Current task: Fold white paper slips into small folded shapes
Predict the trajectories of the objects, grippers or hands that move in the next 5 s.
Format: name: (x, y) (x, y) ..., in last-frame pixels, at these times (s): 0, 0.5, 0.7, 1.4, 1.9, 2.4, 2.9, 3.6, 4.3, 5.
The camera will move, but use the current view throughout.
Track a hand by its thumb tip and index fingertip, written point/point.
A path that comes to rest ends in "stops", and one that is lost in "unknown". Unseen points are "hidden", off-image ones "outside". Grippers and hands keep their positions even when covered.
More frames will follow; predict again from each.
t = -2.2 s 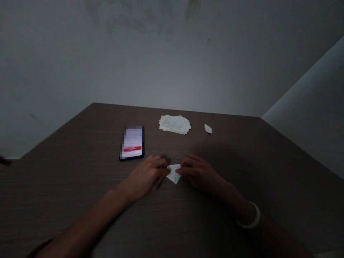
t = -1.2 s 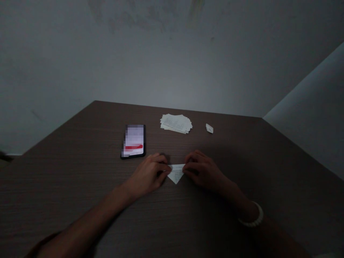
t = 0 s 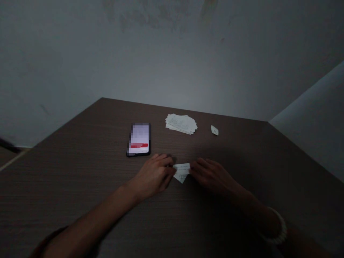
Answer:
left hand: (174, 173)/(175, 176) (172, 175)/(177, 175) (173, 174)/(177, 174) (171, 169)/(177, 168) (172, 169)/(177, 168) (170, 171)/(174, 175) (175, 175)/(174, 175) (173, 173)/(174, 172) (168, 174)/(167, 177) (168, 174)/(173, 173)
right hand: (194, 173)/(192, 175) (195, 171)/(192, 170) (189, 177)/(186, 173) (191, 168)/(190, 169) (192, 168)/(193, 171) (194, 172)/(191, 172) (193, 175)/(191, 175) (184, 173)/(180, 174) (186, 174)/(177, 174) (186, 174)/(176, 171)

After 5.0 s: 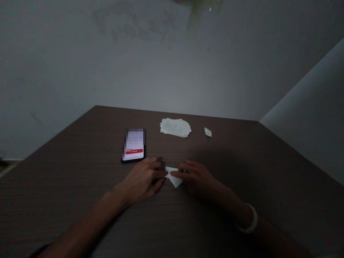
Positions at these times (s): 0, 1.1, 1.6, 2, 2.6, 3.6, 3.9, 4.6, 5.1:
left hand: (164, 179)/(169, 178) (168, 177)/(164, 181) (168, 177)/(168, 176) (168, 177)/(170, 178) (170, 176)/(172, 169) (167, 177)/(169, 182) (166, 181)/(167, 186) (170, 175)/(170, 177) (171, 173)/(172, 174)
right hand: (182, 178)/(171, 175) (198, 177)/(191, 174) (178, 178)/(175, 173) (178, 182)/(178, 177) (178, 179)/(179, 178) (184, 178)/(176, 178) (183, 179)/(179, 179) (179, 175)/(180, 176) (179, 174)/(181, 174)

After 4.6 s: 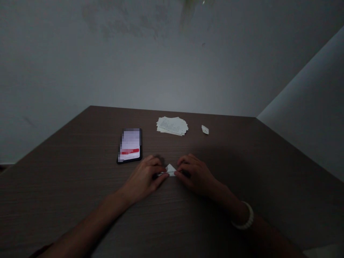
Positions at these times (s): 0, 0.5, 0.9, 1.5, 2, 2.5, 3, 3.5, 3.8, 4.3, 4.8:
left hand: (168, 175)/(168, 177) (168, 173)/(169, 173) (167, 172)/(168, 175) (166, 171)/(170, 174) (166, 171)/(169, 172) (166, 171)/(169, 172) (168, 172)/(169, 171) (168, 172)/(168, 169) (160, 172)/(163, 169) (163, 172)/(161, 171) (159, 172)/(160, 172)
right hand: (177, 174)/(178, 175) (177, 173)/(178, 173) (176, 171)/(177, 171) (176, 173)/(174, 174) (178, 177)/(172, 178) (187, 177)/(183, 177) (180, 181)/(175, 179) (180, 181)/(174, 179) (180, 182)/(175, 179) (180, 182)/(175, 179) (184, 180)/(185, 182)

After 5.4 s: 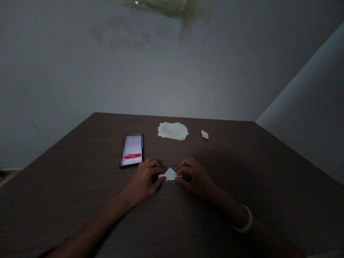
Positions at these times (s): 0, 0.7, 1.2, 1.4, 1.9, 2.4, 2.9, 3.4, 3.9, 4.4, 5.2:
left hand: (164, 178)/(166, 175) (164, 180)/(166, 179) (165, 182)/(169, 183) (166, 182)/(169, 187) (165, 180)/(168, 185) (166, 181)/(169, 185) (166, 179)/(169, 182) (164, 180)/(168, 180) stops
right hand: (178, 179)/(178, 177) (180, 177)/(177, 176) (183, 182)/(178, 183) (178, 183)/(179, 184) (177, 184)/(175, 186) (177, 184)/(176, 186) (178, 185)/(175, 187) (178, 186)/(171, 186) (179, 187)/(171, 187) (180, 187)/(169, 186) (181, 186)/(172, 186)

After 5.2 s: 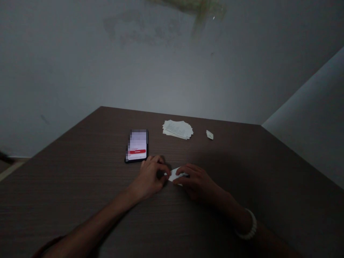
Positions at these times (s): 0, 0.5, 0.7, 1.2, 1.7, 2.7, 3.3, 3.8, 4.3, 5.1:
left hand: (166, 176)/(171, 177) (166, 171)/(169, 173) (170, 173)/(173, 175) (174, 184)/(178, 180) (174, 182)/(176, 183) (177, 182)/(180, 184) (176, 179)/(179, 182) (175, 179)/(179, 179) (173, 178)/(178, 183) (170, 186)/(177, 188)
right hand: (184, 184)/(175, 184) (188, 174)/(183, 169) (187, 172)/(183, 168) (184, 172)/(182, 170) (190, 180)/(183, 180) (186, 183)/(182, 184) (185, 185)/(183, 185) (185, 187)/(183, 187) (187, 188)/(181, 188) (187, 187)/(180, 186)

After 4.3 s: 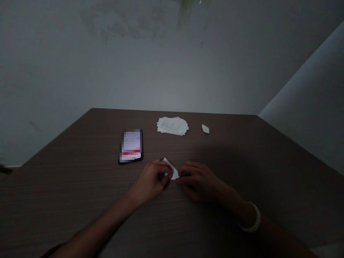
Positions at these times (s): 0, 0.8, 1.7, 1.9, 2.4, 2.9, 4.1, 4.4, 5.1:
folded white paper slip: (172, 170) (170, 168) (170, 168) (168, 171) (169, 173) (171, 173) (172, 177) stops
left hand: (169, 176)/(174, 180) (166, 184)/(174, 186) (164, 182)/(174, 182) (159, 170)/(169, 164) (162, 168)/(169, 162) (163, 172)/(167, 164) (166, 173)/(167, 175) (167, 173)/(169, 177) (164, 179)/(168, 181)
right hand: (184, 185)/(178, 185) (184, 184)/(177, 184) (183, 182)/(176, 182) (182, 182)/(176, 184) (182, 184)/(178, 184) (178, 177)/(181, 177) (179, 173)/(179, 174) (178, 173)/(177, 174) (177, 177)/(179, 178)

